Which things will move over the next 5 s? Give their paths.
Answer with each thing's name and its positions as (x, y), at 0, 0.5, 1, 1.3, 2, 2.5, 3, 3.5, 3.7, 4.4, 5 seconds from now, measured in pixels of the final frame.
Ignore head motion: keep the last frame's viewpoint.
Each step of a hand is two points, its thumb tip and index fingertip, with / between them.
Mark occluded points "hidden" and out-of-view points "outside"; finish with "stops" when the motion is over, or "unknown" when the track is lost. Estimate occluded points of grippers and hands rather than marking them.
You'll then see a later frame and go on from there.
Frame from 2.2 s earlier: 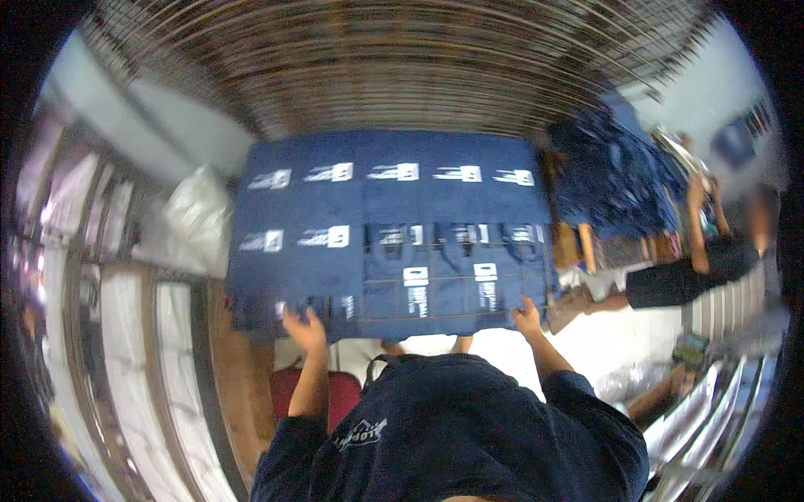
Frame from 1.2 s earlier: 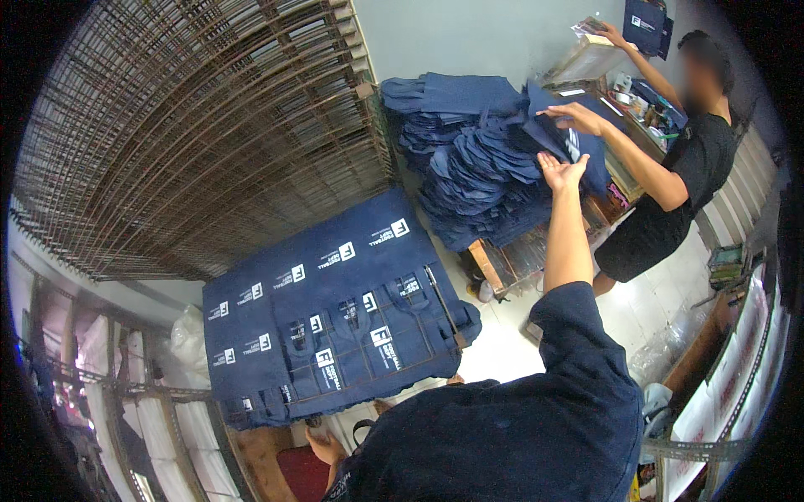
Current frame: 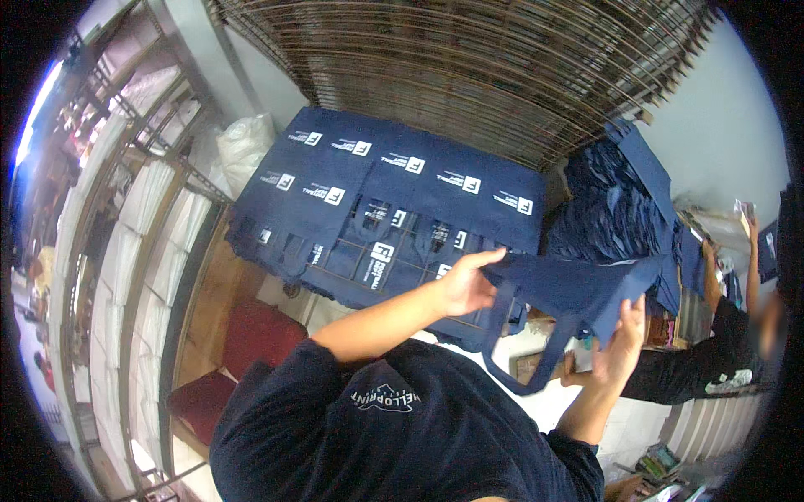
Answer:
navy printed tote bag: (578, 286) (399, 191) (383, 223) (383, 223) (379, 223) (378, 222) stops
navy printed tote bag: hidden hidden hidden hidden hidden hidden hidden hidden hidden (710, 265) (679, 259)
left hand: (498, 248)/(520, 261) (348, 192)/(360, 190) (345, 250)/(341, 238) (340, 251)/(336, 239) (335, 253)/(331, 242) (334, 253)/(331, 241) (324, 251)/(319, 238) (280, 301)/(273, 295) (301, 317)/(297, 314) (344, 333)/(338, 325) (328, 349)/(319, 334)
right hand: (629, 298)/(632, 275) (454, 193)/(450, 173) (414, 256)/(429, 242) (414, 261)/(427, 249) (413, 265)/(424, 253) (412, 266)/(423, 254) (414, 269)/(423, 258) (450, 416)/(452, 414) (465, 381)/(472, 374) (623, 308)/(626, 305) (690, 293)/(670, 270)

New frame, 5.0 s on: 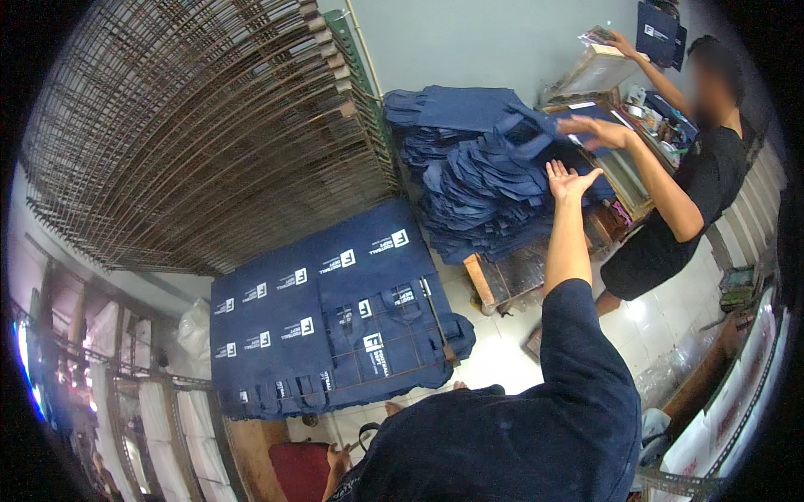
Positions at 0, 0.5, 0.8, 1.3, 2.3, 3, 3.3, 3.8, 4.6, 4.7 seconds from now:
navy printed tote bag: (562, 153) (555, 141) (463, 241) (314, 326) (350, 322) stops
left hand: (350, 447)/(337, 441) (333, 397)/(326, 392) (363, 335)/(433, 330) (313, 351)/(318, 337) (343, 359)/(335, 347) (343, 360)/(334, 349) (341, 361)/(334, 351) (337, 365)/(327, 355) (319, 432)/(308, 430) (324, 429)/(311, 426)
right hand: (602, 168)/(571, 167) (558, 138)/(555, 136) (511, 223)/(522, 173) (346, 293)/(343, 261) (405, 338)/(410, 322) (406, 342)/(412, 324) (405, 342)/(412, 323) (419, 349)/(424, 334) (527, 276)/(534, 265) (549, 247)/(556, 238)

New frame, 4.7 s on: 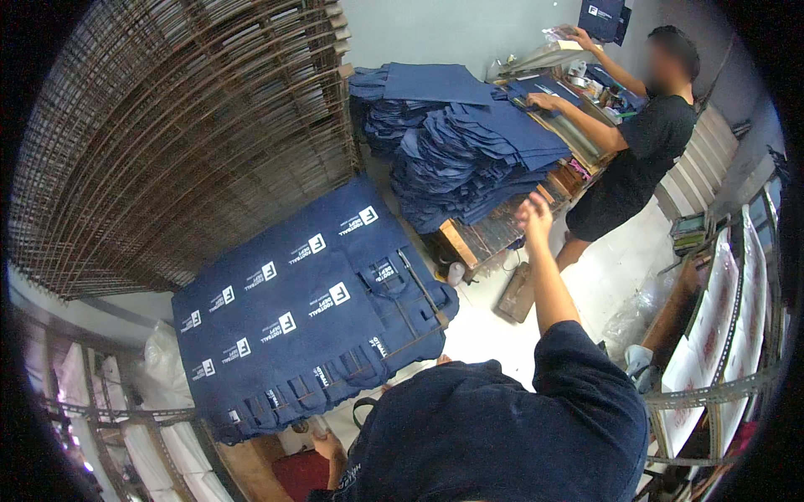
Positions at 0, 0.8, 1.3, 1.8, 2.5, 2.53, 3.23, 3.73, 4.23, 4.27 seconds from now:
navy printed tote bag: (543, 92) (522, 121) (491, 152) (385, 218) (392, 282) stops
left hand: (326, 433)/(312, 433) (346, 437)/(331, 437) (407, 287)/(448, 285) (402, 294)/(395, 270) (381, 324)/(362, 312) (381, 323)/(361, 312) (379, 324)/(366, 317) (410, 346)/(390, 349) (415, 335)/(392, 338) (414, 334)/(392, 337)
right hand: (524, 203)/(528, 195) (546, 134)/(541, 134) (486, 146)/(473, 114) (415, 195)/(391, 158) (444, 286)/(440, 267) stops

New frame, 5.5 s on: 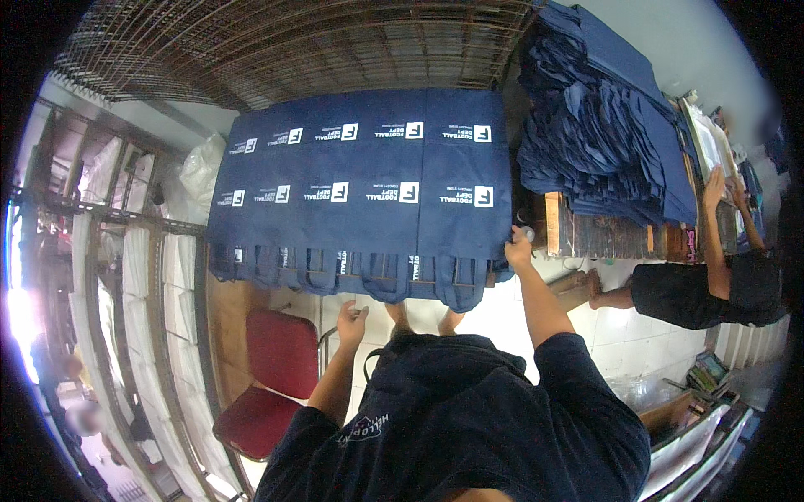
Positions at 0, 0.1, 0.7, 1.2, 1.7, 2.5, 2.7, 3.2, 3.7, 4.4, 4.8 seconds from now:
navy printed tote bag: hidden hidden (711, 149) (682, 181) (695, 169) (417, 216) (341, 233) (202, 225) (226, 254) (240, 249) (240, 248)
left hand: (367, 309)/(355, 301) (361, 312)/(349, 305) (354, 325)/(342, 317) (342, 312)/(331, 305) (406, 264)/(396, 246) (369, 196)/(382, 178) (286, 221)/(290, 203) (159, 227)/(170, 218) (220, 276)/(222, 275) (242, 278)/(229, 275) (244, 277)/(231, 277)
right hand: (507, 242)/(513, 226) (507, 243)/(513, 226) (517, 239)/(521, 226) (704, 224)/(679, 196) (682, 162)/(680, 156) (481, 272)/(452, 265) (485, 257)/(455, 260) (267, 232)/(273, 200) (271, 266)/(280, 242) (287, 265)/(296, 245) (292, 262)/(297, 244)

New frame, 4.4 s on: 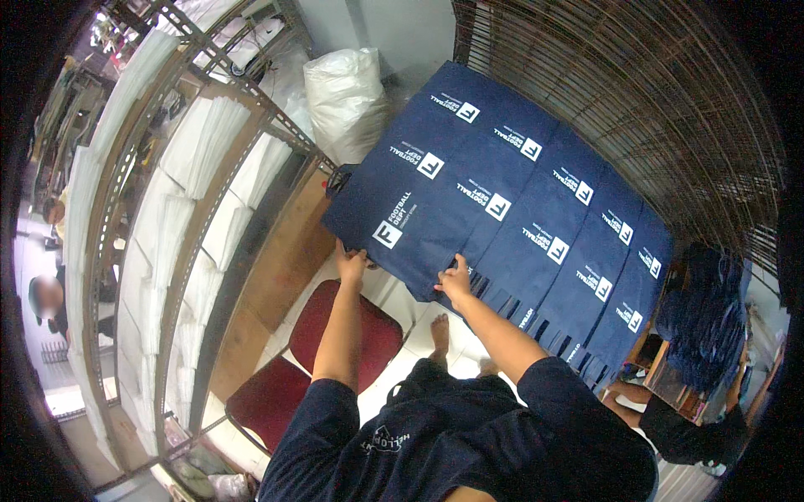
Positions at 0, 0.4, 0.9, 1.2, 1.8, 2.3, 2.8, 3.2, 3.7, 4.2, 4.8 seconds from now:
left hand: (364, 253)/(340, 236) (365, 251)/(339, 237) (366, 248)/(340, 233) (344, 258)/(318, 253) (401, 331)/(401, 325) (437, 332)/(430, 317) (433, 353)/(427, 339) (468, 348)/(477, 335) (449, 346)/(449, 333) (456, 355)/(456, 341) (462, 361)/(455, 352)
right hand: (439, 274)/(455, 255) (451, 277)/(462, 259) (534, 322)/(543, 309) (556, 339)/(566, 329) (577, 396)/(584, 389) (609, 401)/(615, 396) (588, 407)/(592, 405) (553, 411)/(556, 402) (580, 398)/(585, 391) (639, 383)/(640, 379) (728, 397)/(723, 376)

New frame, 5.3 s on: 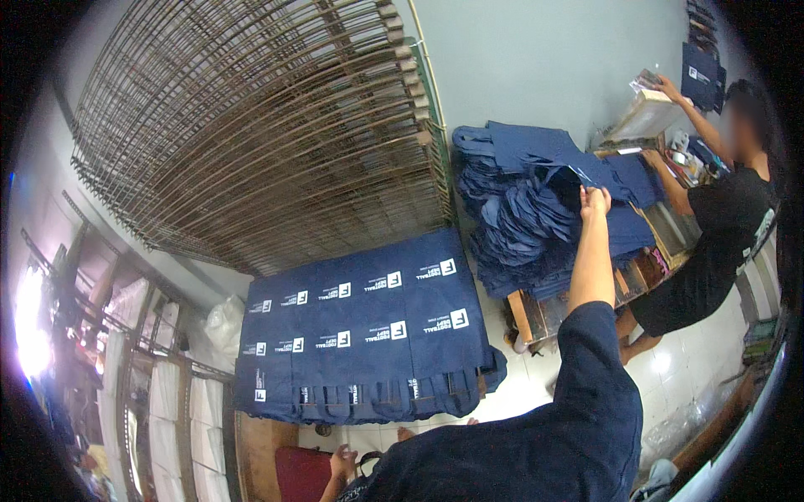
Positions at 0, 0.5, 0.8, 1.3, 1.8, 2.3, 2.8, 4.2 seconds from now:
navy printed tote bag: (580, 176) (590, 170) (578, 212) (390, 271) (320, 338) (296, 379) (305, 386) (308, 383)
left hand: (357, 454)/(348, 447) (426, 371)/(423, 356) (443, 328)/(517, 335) (307, 275)/(317, 260) (267, 320)/(270, 312) (285, 405)/(284, 403) (299, 411)/(287, 412) (284, 420)/(272, 431)
right hand: (589, 186)/(594, 184) (613, 77)/(606, 66) (620, 74)/(593, 57) (557, 283)/(519, 271) (440, 351)/(441, 339) (376, 356)/(379, 351) (379, 366)/(380, 362) (400, 376)/(410, 362)

